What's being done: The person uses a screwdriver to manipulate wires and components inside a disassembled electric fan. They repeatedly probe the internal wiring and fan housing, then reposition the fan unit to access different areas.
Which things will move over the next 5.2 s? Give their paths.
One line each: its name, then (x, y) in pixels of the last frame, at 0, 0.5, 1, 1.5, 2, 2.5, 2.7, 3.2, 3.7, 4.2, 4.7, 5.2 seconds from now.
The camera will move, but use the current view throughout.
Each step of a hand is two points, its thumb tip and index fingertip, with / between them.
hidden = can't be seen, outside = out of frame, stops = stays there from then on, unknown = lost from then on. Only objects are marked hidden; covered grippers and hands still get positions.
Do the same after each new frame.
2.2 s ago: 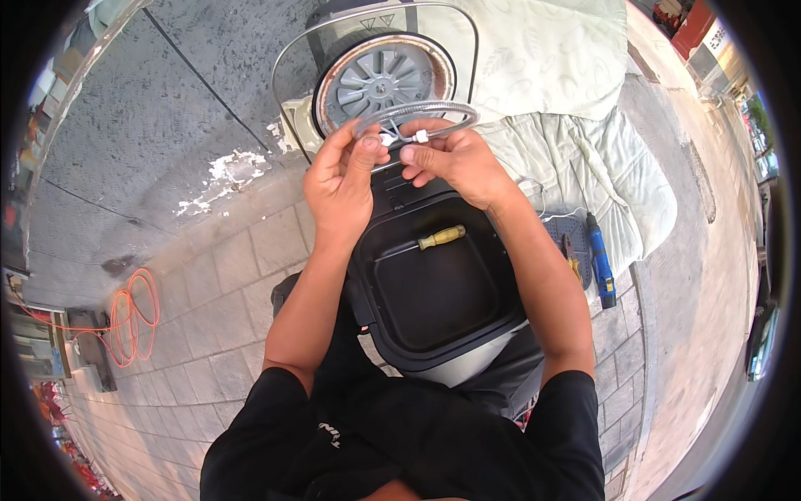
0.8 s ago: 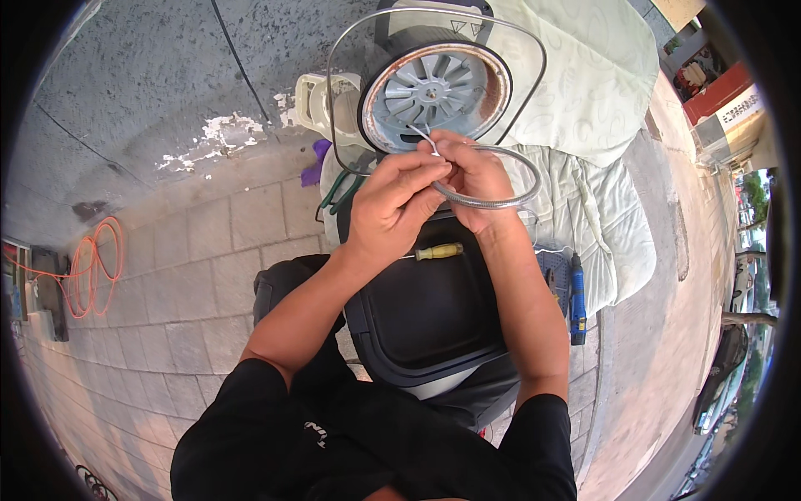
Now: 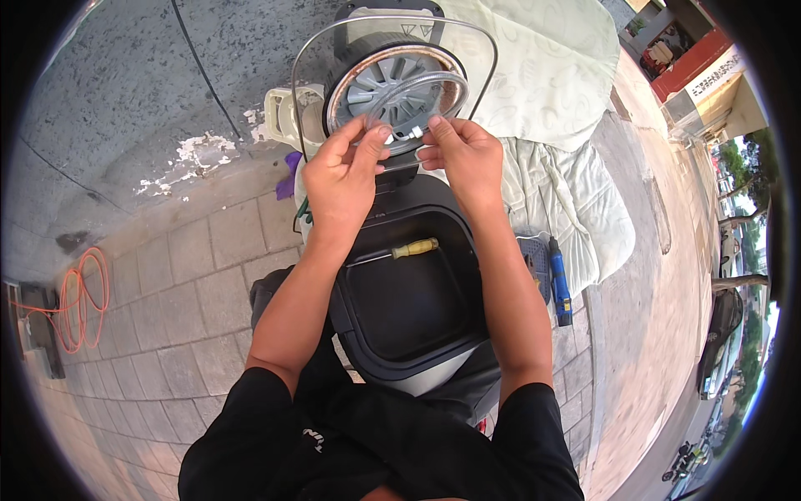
ring-shaped heating tube with white ends: (417, 106) (406, 100) (396, 98) (399, 97) (393, 101) (394, 96) (398, 99) (394, 99) (400, 100) (404, 98) (398, 101) (406, 99)
left hand: (384, 130)/(371, 117) (380, 121)/(375, 118) (370, 119)/(377, 120) (374, 124)/(378, 134) (370, 130)/(373, 144) (369, 129)/(370, 145) (371, 132)/(371, 147) (373, 130)/(368, 149) (371, 133)/(370, 142) (374, 135)/(359, 140) (370, 130)/(281, 102) (382, 134)/(299, 102)
right hand: (436, 118)/(429, 127) (430, 110)/(425, 133) (428, 109)/(425, 137) (429, 107)/(433, 134) (424, 115)/(440, 133) (412, 81)/(434, 67) (416, 72)/(436, 65) (419, 68)/(433, 63) (434, 104)/(452, 104) (435, 111)/(438, 130) (431, 114)/(433, 131) (437, 110)/(441, 126)

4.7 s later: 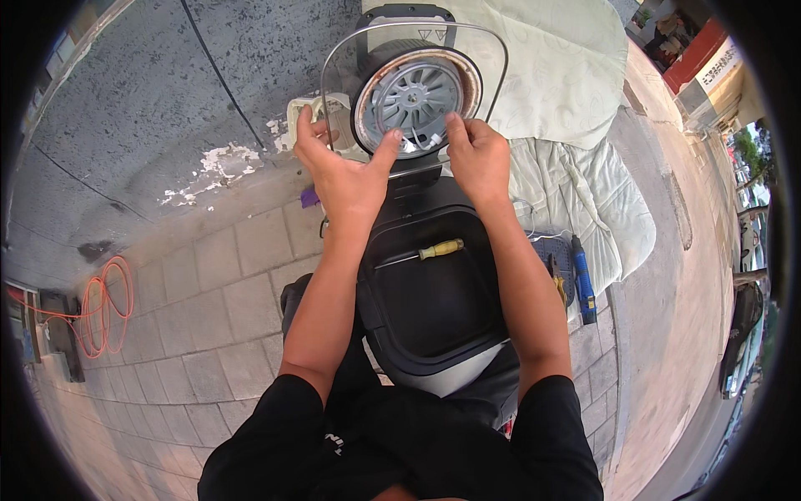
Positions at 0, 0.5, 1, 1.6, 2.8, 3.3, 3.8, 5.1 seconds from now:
left hand: (393, 134)/(306, 110) (405, 138)/(323, 110) stops
right hand: (450, 117)/(453, 134) (456, 113)/(461, 129) (446, 101)/(469, 107) (450, 99)/(469, 104) (429, 154)/(439, 157) (417, 148)/(426, 158) (413, 158)/(422, 164) (402, 158)/(405, 146)

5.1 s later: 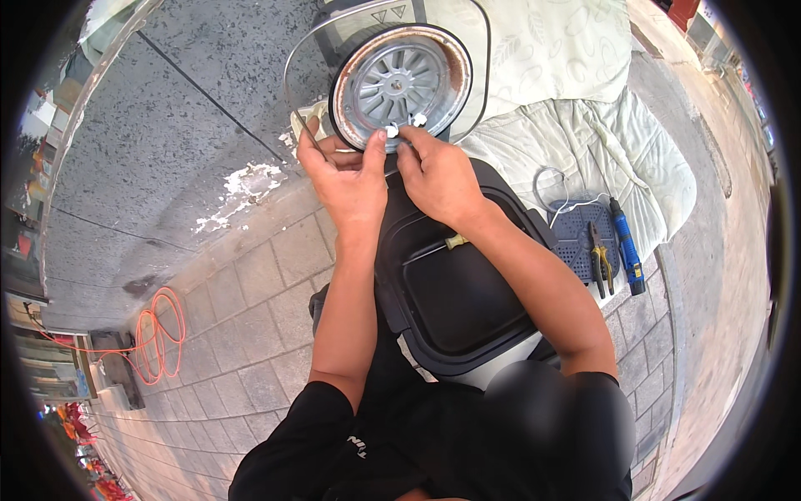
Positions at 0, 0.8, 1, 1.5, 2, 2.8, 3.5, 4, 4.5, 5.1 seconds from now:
left hand: (383, 135)/(311, 121) (385, 134)/(312, 122) (383, 132)/(312, 124) (379, 132)/(316, 123) (375, 128)/(317, 123) (374, 127)/(326, 121) (372, 125)/(335, 123) (370, 127)/(338, 127) stops
right hand: (403, 149)/(405, 136) (414, 131)/(432, 138) (412, 131)/(433, 138) (374, 110)/(384, 132) (364, 115)/(379, 125) (370, 109)/(384, 121) (363, 110)/(379, 124) (365, 121)/(373, 122) (368, 136)/(379, 136) (410, 119)/(417, 115)

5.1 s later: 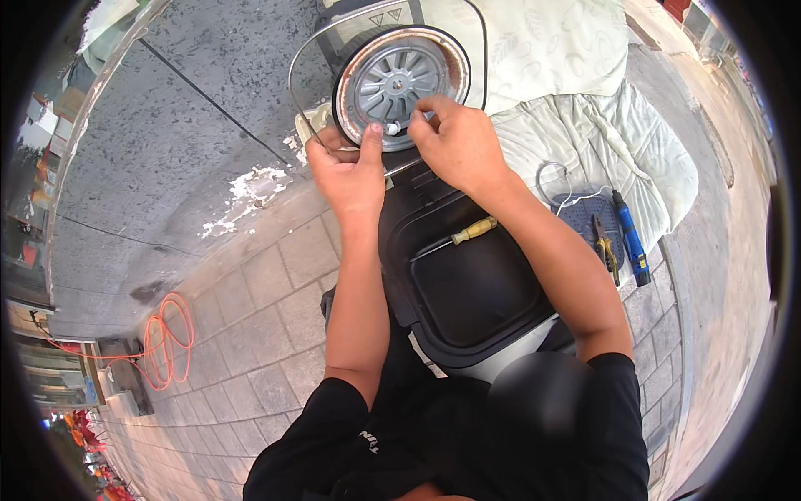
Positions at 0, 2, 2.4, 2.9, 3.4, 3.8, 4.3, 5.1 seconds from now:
ring-shaped heating tube with white ends: (400, 88) (428, 143) stops
glass lid with black fan housing, motor and wires: (397, 83) (403, 86) (404, 89) (429, 123) (476, 237) (481, 251) (485, 257) (486, 258)
left hand: (377, 123)/(343, 131) (371, 140)/(352, 142) (370, 147)/(362, 148) (391, 193)/(380, 187) (385, 265)/(403, 251) (421, 172)/(419, 166) (428, 171)/(427, 168) (434, 174)/(432, 169)
right hand: (415, 117)/(422, 114) (499, 92)/(511, 87) (501, 44)/(491, 81) (540, 77)/(496, 120) (560, 267)/(546, 294) (554, 302)/(543, 319) (558, 309)/(543, 315) (571, 310)/(554, 309)

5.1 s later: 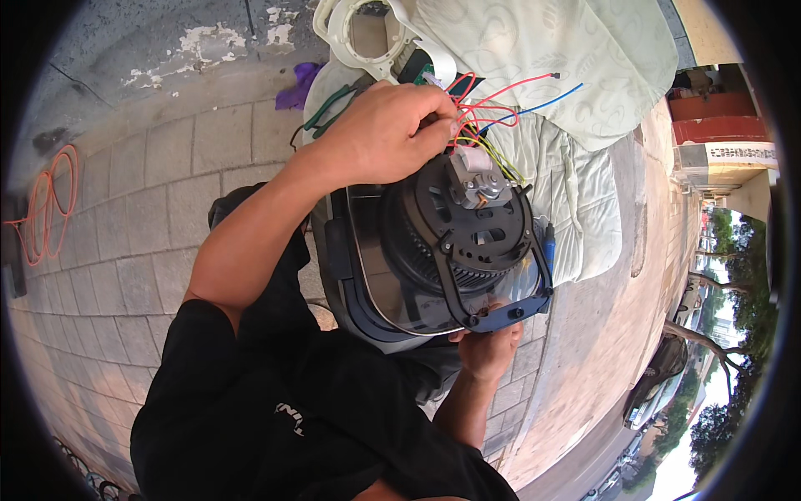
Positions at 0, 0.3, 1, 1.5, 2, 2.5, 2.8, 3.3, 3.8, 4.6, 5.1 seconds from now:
ring-shaped heating tube with white ends: (499, 105) (499, 105) (499, 105) (499, 105) (499, 105) (495, 90) (528, 122) (528, 122) hidden hidden hidden
glass lid with black fan housing, motor and wires: (453, 234) (460, 231) (469, 76) (468, 71) (471, 75) (453, 58) (459, 64) (473, 83) (455, 103) (453, 194) (462, 204)
left hand: (452, 128)/(448, 120) (451, 116)/(446, 117) (416, 0)/(446, 19) outside/(438, 11) (399, 8)/(433, 17) (397, 6)/(430, 15) (384, 10)/(414, 13) (429, 34)/(440, 32) (432, 31)/(436, 39) (446, 66)/(440, 59) (497, 76)/(496, 55)
right hand: (504, 315)/(485, 307) (513, 309)/(487, 311) (627, 105)/(584, 136) (624, 110)/(580, 149) (609, 125)/(573, 168) (454, 119)/(447, 112) (576, 132)/(546, 139) (612, 138)/(571, 139) (486, 157)/(488, 160) (459, 191)/(460, 169) (467, 193)/(458, 170)

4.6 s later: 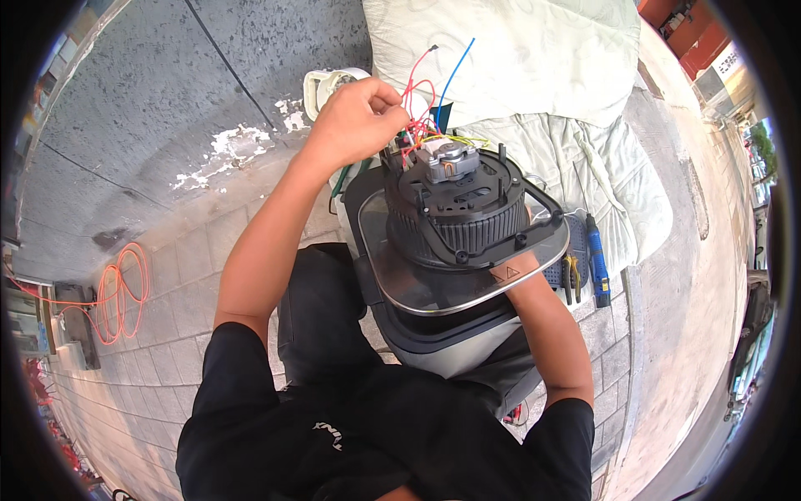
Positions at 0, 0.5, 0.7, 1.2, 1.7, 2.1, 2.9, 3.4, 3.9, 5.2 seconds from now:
ring-shaped heating tube with white ends: hidden hidden hidden hidden hidden hidden (426, 128) (424, 115) (430, 115) (420, 106)
glass lid with black fan housing, motor and wires: (456, 213) (464, 219) (464, 224) (468, 230) (468, 228) (469, 229) (413, 114) (413, 107) (425, 106) (425, 99)
left hand: (406, 109)/(403, 104) (445, 99)/(441, 82) (425, 91)/(426, 76) (458, 113)/(457, 99) (447, 110)/(441, 104) (440, 119)/(429, 111) (394, 61)/(406, 70) (393, 63)/(406, 69) (385, 73)/(395, 74) (357, 151)/(324, 96)
right hand: (461, 209)/(458, 190) (470, 209)/(458, 192) (470, 215)/(462, 197) (475, 228)/(472, 210) (471, 226)/(469, 212) (467, 224)/(466, 212) (445, 149)/(464, 151) (431, 144)/(451, 157) (425, 138)/(445, 148) (423, 134)/(440, 147)

